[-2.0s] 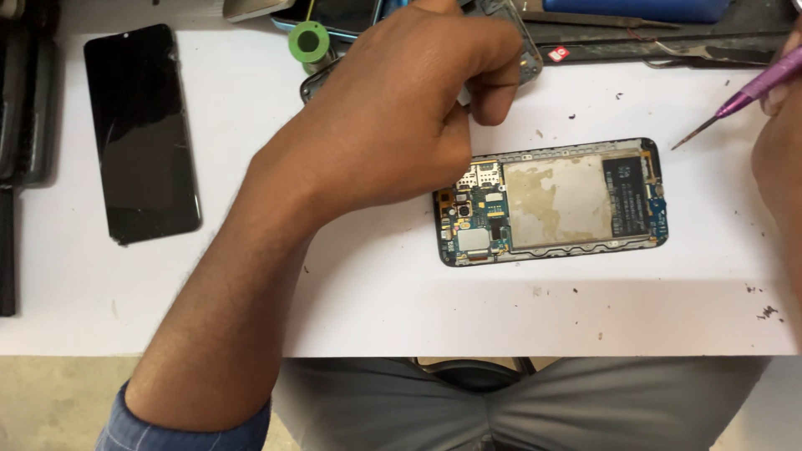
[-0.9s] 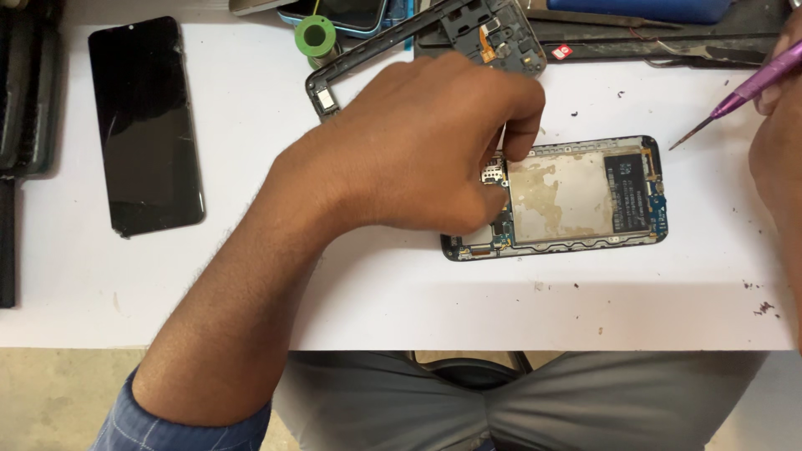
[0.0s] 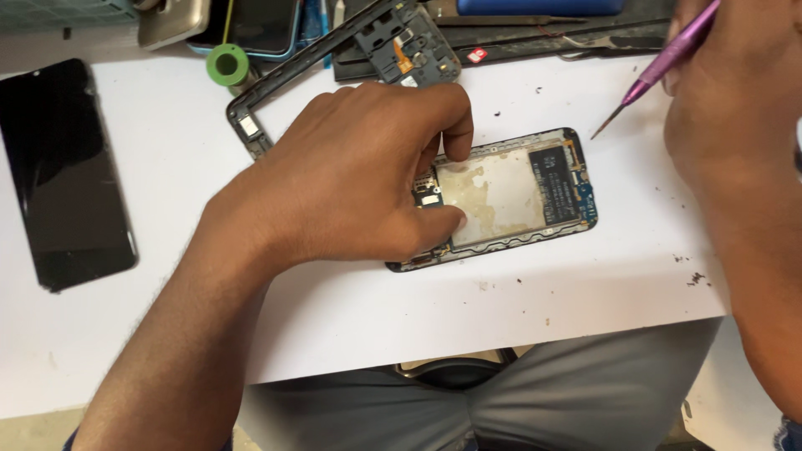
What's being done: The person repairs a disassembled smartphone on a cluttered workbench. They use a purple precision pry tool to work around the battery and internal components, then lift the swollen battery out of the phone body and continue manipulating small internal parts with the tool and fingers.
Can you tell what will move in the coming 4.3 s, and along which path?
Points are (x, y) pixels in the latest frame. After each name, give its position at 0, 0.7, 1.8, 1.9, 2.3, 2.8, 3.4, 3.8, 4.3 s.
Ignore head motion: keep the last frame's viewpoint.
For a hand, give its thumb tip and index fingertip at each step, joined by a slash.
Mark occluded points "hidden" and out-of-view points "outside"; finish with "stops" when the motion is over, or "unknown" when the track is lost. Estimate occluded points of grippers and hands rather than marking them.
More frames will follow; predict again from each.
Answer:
purple precision screwdriver: (664, 61) (665, 78) (609, 106) (608, 102) (613, 101) (634, 86) (621, 92) (633, 85) (616, 61)
left hand: (434, 216)/(440, 159) (483, 257)/(496, 126) (395, 201)/(451, 117) (394, 204)/(447, 125) (406, 210)/(448, 129) (481, 240)/(464, 132) (518, 233)/(491, 159) (516, 252)/(496, 143) (501, 257)/(498, 143)
right hand: outside/(683, 56) outside/(679, 45) (579, 3)/(597, 96) (581, 4)/(600, 96) outside/(589, 82) outside/(625, 60) outside/(606, 68) outside/(622, 56) outside/(597, 40)

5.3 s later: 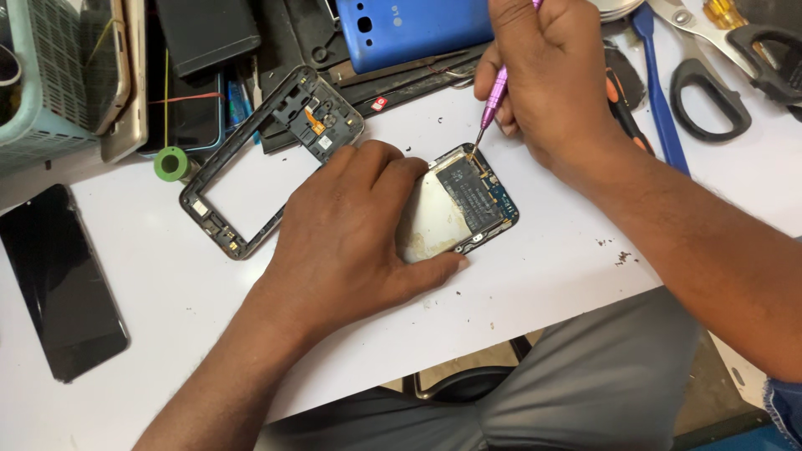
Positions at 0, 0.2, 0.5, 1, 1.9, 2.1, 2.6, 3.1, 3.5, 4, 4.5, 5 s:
purple precision screwdriver: (504, 78) (506, 74) (527, 61) (532, 59) (549, 108) (555, 100) (553, 101) (540, 112) (540, 111) (532, 115) (520, 123) (517, 129)
silver phone battery with black label: (441, 210) (443, 208) (450, 207) (451, 206) (484, 178) (494, 170) (493, 169) (481, 175) (482, 174) (477, 176) (460, 185) (454, 192)
left hand: (453, 264)/(413, 171) (454, 257)/(414, 170) (463, 261)/(424, 168) (459, 260)/(421, 164) (362, 157)/(356, 155) (359, 193)/(350, 189) (375, 232)/(364, 206) (384, 248)/(373, 222) (390, 250)/(373, 221) (386, 248)/(375, 224) (371, 270)/(379, 253) (364, 270)/(370, 256)
right hand: outside/(496, 59) outside/(502, 40) outside/(526, 22) outside/(514, 26) (487, 131)/(499, 132) (498, 124)/(512, 123) (493, 123)/(507, 124) (485, 135)/(495, 137) (483, 134)/(498, 135) (472, 141)/(486, 138) (459, 149)/(473, 146) (451, 152)/(471, 143)

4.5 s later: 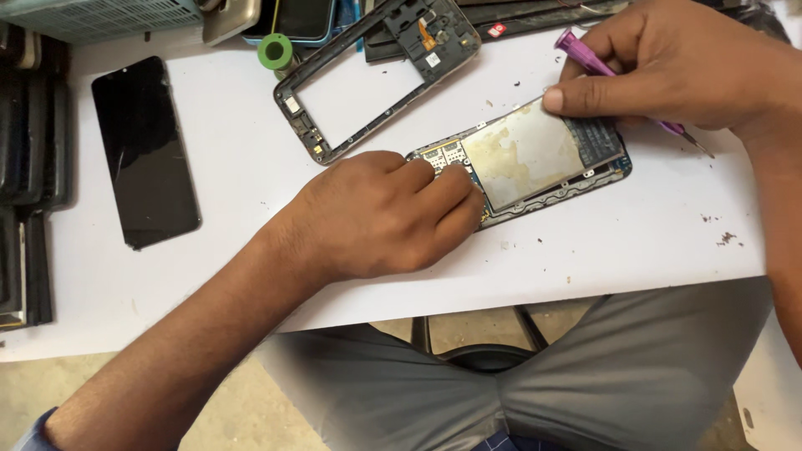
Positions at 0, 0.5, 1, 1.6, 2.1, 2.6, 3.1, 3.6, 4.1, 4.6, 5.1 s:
purple precision screwdriver: (627, 90) (619, 97) (607, 96) (601, 96) (599, 98) (593, 100) (594, 98) (591, 99) (592, 99) (591, 99) (609, 91)
silver phone battery with black label: (540, 148) (531, 154) (520, 151) (515, 154) (512, 153) (504, 148) (504, 143) (500, 145) (500, 144) (497, 144) (508, 144)
left hand: (444, 207)/(459, 190) (439, 205)/(449, 191) (438, 204)/(434, 200) (441, 209)/(434, 209) (435, 219)/(434, 226) (438, 222)/(436, 225) (437, 220)/(435, 226) (450, 214)/(433, 220) (431, 220)/(429, 225) (429, 212)/(430, 209) (438, 178)/(446, 130)
right hand: (553, 106)/(563, 109) (542, 110)/(560, 107) (537, 108)/(547, 110) (532, 108)/(544, 113) (529, 109)/(542, 114) (522, 109)/(540, 110) (514, 100)/(531, 111) (512, 99)/(534, 106) (519, 99)/(536, 96) (519, 100)/(535, 99) (539, 85)/(547, 107)

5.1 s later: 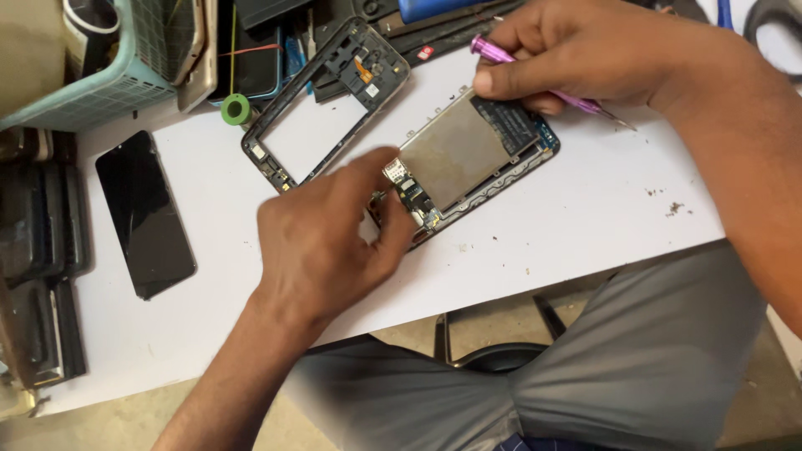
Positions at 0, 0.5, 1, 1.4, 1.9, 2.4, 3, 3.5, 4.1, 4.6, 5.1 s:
purple precision screwdriver: (548, 83) (583, 17) (583, 9) (584, 8) (583, 11) outside outside outside outside outside (527, 41)
silver phone battery with black label: (466, 148) (451, 47) (447, 23) (444, 25) (443, 31) outside outside outside stops
left hand: (395, 193)/(391, 149) (381, 49)/(398, 71) (388, 83)/(400, 88) (386, 85)/(395, 82) (394, 78)/(401, 97) (380, 65)/(381, 57) (383, 78)/(371, 55) (383, 83)/(373, 69) (313, 13)/outside (343, 59)/(320, 38) (327, 60)/(312, 39)
right hand: (479, 90)/(496, 108) outside/(539, 14) outside/(532, 8) outside/(538, 6) outside/(535, 8) outside outside outside outside (498, 37)/(509, 13) outside/(524, 32)

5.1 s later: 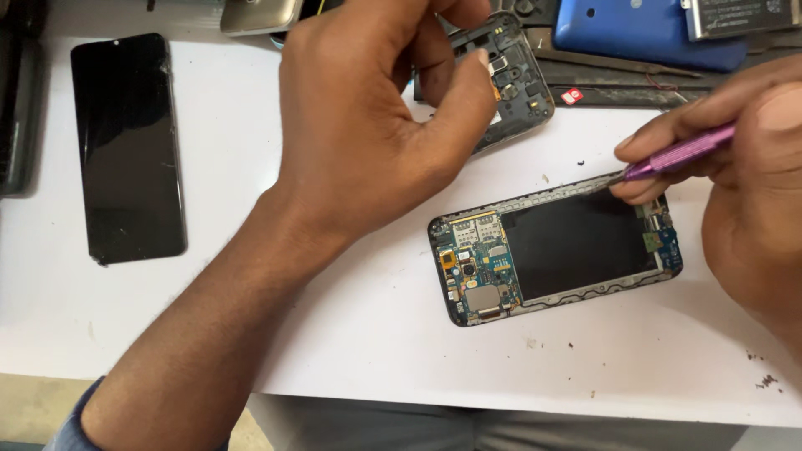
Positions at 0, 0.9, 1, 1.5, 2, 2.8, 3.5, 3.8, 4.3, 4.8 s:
purple precision screwdriver: (702, 144) (647, 177) (645, 180) (639, 183) (677, 160) (680, 136) (789, 71) (790, 68) (738, 78) (715, 89)
opened phone body with circuit board: (555, 247) (555, 247) (555, 247) (555, 247) (555, 247) (555, 247) (556, 247) (545, 241) (519, 256) (519, 257)
left hand: (462, 66)/(463, 35) (476, 71)/(472, 40) (479, 73)/(475, 38) (481, 76)/(477, 44) (482, 84)/(487, 54) (430, 238)/(438, 226) (562, 279)/(553, 168) (529, 309)/(543, 179) (534, 296)/(531, 175) (507, 179)/(539, 130)
right hand: (774, 111)/(691, 124) (588, 202)/(574, 183) (581, 201)/(569, 182) (584, 209)/(570, 185) (642, 169)/(637, 149) (699, 102)/(669, 128) outside/(771, 70) outside/(779, 67) (702, 70)/(712, 96) (666, 92)/(689, 116)

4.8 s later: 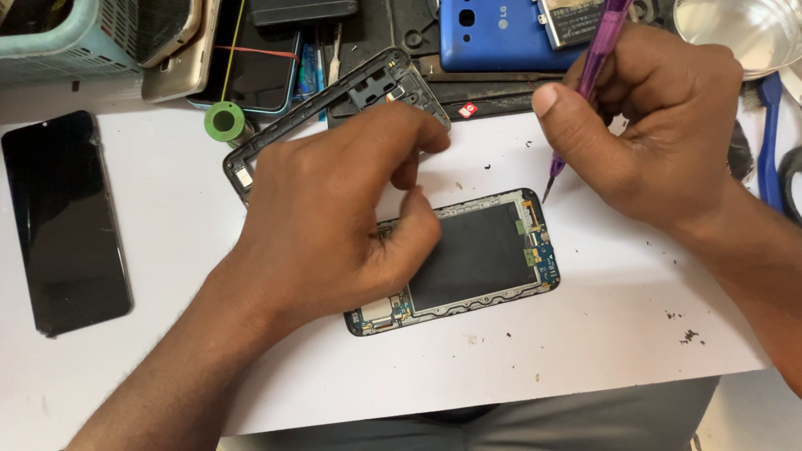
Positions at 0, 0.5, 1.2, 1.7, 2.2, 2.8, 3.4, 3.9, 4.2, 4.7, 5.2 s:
purple precision screwdriver: (586, 85) (575, 78) (584, 78) (604, 101) (591, 64) (585, 79) (589, 68) (627, 16) (801, 106) (671, 207) (663, 213)
tiny black fragment: (487, 167) (487, 167) (489, 167) (475, 198) hidden hidden hidden hidden hidden hidden hidden
left hand: (419, 191)/(435, 144) (399, 168)/(411, 115) (415, 169)/(420, 121) (469, 221)/(457, 198) (450, 279)/(466, 272) (441, 184)/(417, 176) (437, 169)/(429, 129) (496, 306)/(514, 178) (489, 299)/(520, 166) (482, 295)/(512, 157) (482, 296)/(510, 159)
right hand: (547, 93)/(574, 110) (529, 102)/(549, 105) (532, 99)/(547, 104) (568, 122)/(564, 124) (575, 55)/(583, 77) (580, 47)/(576, 90) (592, 47)/(584, 77) (620, 14)/(607, 31) (767, 109)/(762, 93) (611, 223)/(637, 193) (601, 237)/(633, 197)

